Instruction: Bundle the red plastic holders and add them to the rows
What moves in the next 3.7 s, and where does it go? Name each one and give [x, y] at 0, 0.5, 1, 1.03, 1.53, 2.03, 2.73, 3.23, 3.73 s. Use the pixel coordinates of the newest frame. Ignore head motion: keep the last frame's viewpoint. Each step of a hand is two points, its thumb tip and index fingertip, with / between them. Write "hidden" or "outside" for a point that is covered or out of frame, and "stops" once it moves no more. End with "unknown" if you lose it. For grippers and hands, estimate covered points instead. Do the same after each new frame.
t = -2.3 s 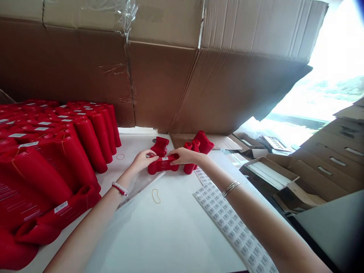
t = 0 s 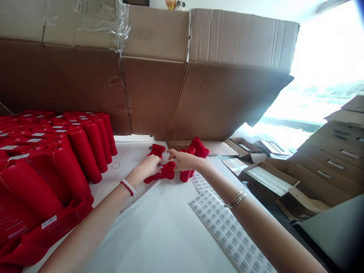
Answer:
labelled stack of red plastic holders: [160, 173] [162, 170] [151, 170] [150, 170] [149, 170] [151, 171] [151, 168] [151, 164] [128, 166]
yellow rubber band: [166, 159] [167, 160] [162, 165] [162, 165] [156, 169] [157, 170] hidden hidden hidden
left hand: [165, 167]/[164, 164] [169, 174]/[168, 168] [159, 172]/[158, 167] [157, 173]/[156, 169] [152, 174]/[152, 169] [157, 174]/[157, 168] [162, 164]/[162, 160] [163, 164]/[163, 161] [126, 170]/[118, 133]
right hand: [170, 163]/[168, 158] [169, 169]/[169, 166] [158, 170]/[158, 166] [157, 170]/[157, 165] [154, 176]/[154, 171] [156, 176]/[156, 171] [158, 173]/[158, 168] [152, 168]/[155, 159] [137, 173]/[138, 162]

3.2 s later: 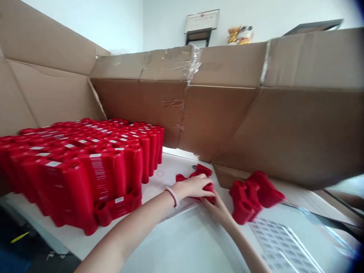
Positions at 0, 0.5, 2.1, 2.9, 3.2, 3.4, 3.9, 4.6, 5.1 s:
labelled stack of red plastic holders: [198, 188] [181, 182] [182, 236] [175, 216] [175, 211] [173, 206] [175, 212] [175, 209] [179, 207]
yellow rubber band: hidden hidden [208, 238] [205, 216] [204, 210] [200, 204] [206, 211] [206, 209] [207, 204]
left hand: [215, 194]/[214, 190] [201, 187]/[197, 153] [148, 192]/[149, 187] [145, 186]/[146, 180] [146, 183]/[147, 178] [145, 182]/[145, 176] [145, 183]/[146, 177] [145, 182]/[144, 177] [149, 180]/[150, 176]
right hand: [199, 193]/[201, 183] [193, 193]/[190, 182] unknown

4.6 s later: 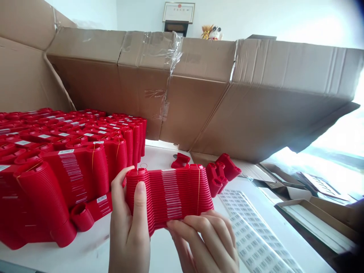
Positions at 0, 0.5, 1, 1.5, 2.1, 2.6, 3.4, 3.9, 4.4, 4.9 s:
labelled stack of red plastic holders: [170, 196] [172, 192] [173, 192] [174, 193] [173, 195] [176, 201] [175, 200] [174, 203] [176, 215] [156, 207]
yellow rubber band: [198, 190] [198, 185] [198, 185] [197, 186] [201, 187] [208, 192] [205, 194] [190, 202] hidden hidden
left hand: [137, 174]/[134, 170] [140, 171]/[139, 168] [143, 176]/[138, 170] [145, 173]/[142, 170] [148, 180]/[141, 172] [143, 179]/[141, 171] [151, 183]/[143, 172] [142, 174]/[146, 180] [172, 209]/[176, 209] [150, 192]/[143, 180]
right hand: [179, 220]/[173, 229] [181, 221]/[174, 217] [177, 218]/[172, 217] [180, 217]/[174, 211] [184, 220]/[173, 218] [184, 230]/[179, 221] [188, 225]/[172, 219] [206, 255]/[237, 251] [161, 238]/[167, 197] [166, 220]/[165, 211]

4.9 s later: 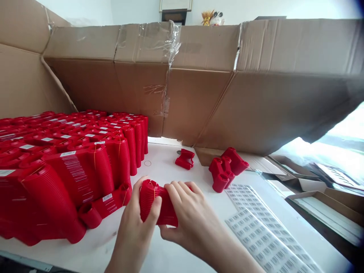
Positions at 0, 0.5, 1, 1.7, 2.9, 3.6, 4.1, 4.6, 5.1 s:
labelled stack of red plastic holders: [160, 205] [132, 215] [106, 184] [102, 190] [104, 190] [104, 192] [102, 195] stops
left hand: [153, 190]/[146, 178] [109, 215]/[102, 201] [92, 193]/[68, 184] [85, 200]/[49, 199] [87, 209]/[58, 215] [87, 208]/[50, 219] [85, 210]/[46, 214] [79, 214]/[47, 212] [74, 216]/[40, 214]
right hand: [171, 217]/[169, 208] [158, 225]/[151, 203] [124, 182]/[121, 173] [121, 187]/[123, 175] [122, 190]/[120, 175] [122, 194]/[119, 177] [122, 194]/[120, 181] [122, 193]/[124, 179] [121, 191]/[124, 181]

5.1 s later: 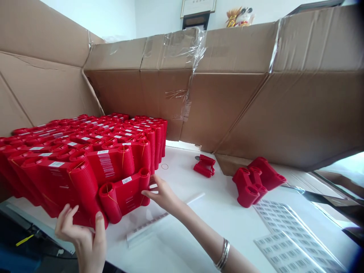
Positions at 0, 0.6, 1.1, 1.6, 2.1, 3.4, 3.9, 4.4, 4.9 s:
short stack of red plastic holders: [205, 165] [205, 165] [205, 165] [205, 165] [207, 169] [218, 178] [206, 205] [242, 272] [212, 264]
yellow rubber band: hidden hidden hidden hidden hidden [232, 158] [232, 181] [238, 185] [229, 215]
left hand: [104, 209]/[80, 203] [109, 209]/[87, 204] [120, 218]/[99, 204] unknown
right hand: [142, 192]/[145, 183] [142, 191]/[145, 186] [146, 195]/[147, 184] [208, 193]/[208, 189] [208, 176]/[209, 171] [241, 156]/[237, 163] [252, 177]/[254, 186] [235, 186]/[234, 191] [266, 254]/[237, 222]

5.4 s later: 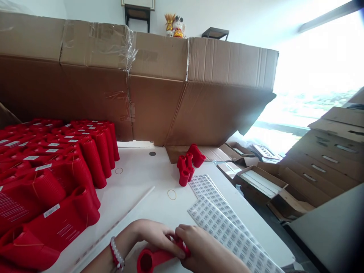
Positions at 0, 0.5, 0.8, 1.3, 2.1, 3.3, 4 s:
short stack of red plastic holders: [162, 256] [167, 245] [165, 249] [161, 253] [160, 252] [158, 257] [154, 262]
left hand: [185, 260]/[178, 251] [164, 252]/[160, 253] [167, 257]/[161, 250] [150, 253]/[150, 218] [149, 254]/[144, 218] [148, 255]/[137, 218] [146, 262]/[139, 222]
right hand: [187, 253]/[179, 250] [180, 254]/[173, 236] [172, 251]/[167, 238] [171, 249]/[169, 246] [161, 215]/[162, 204] unknown

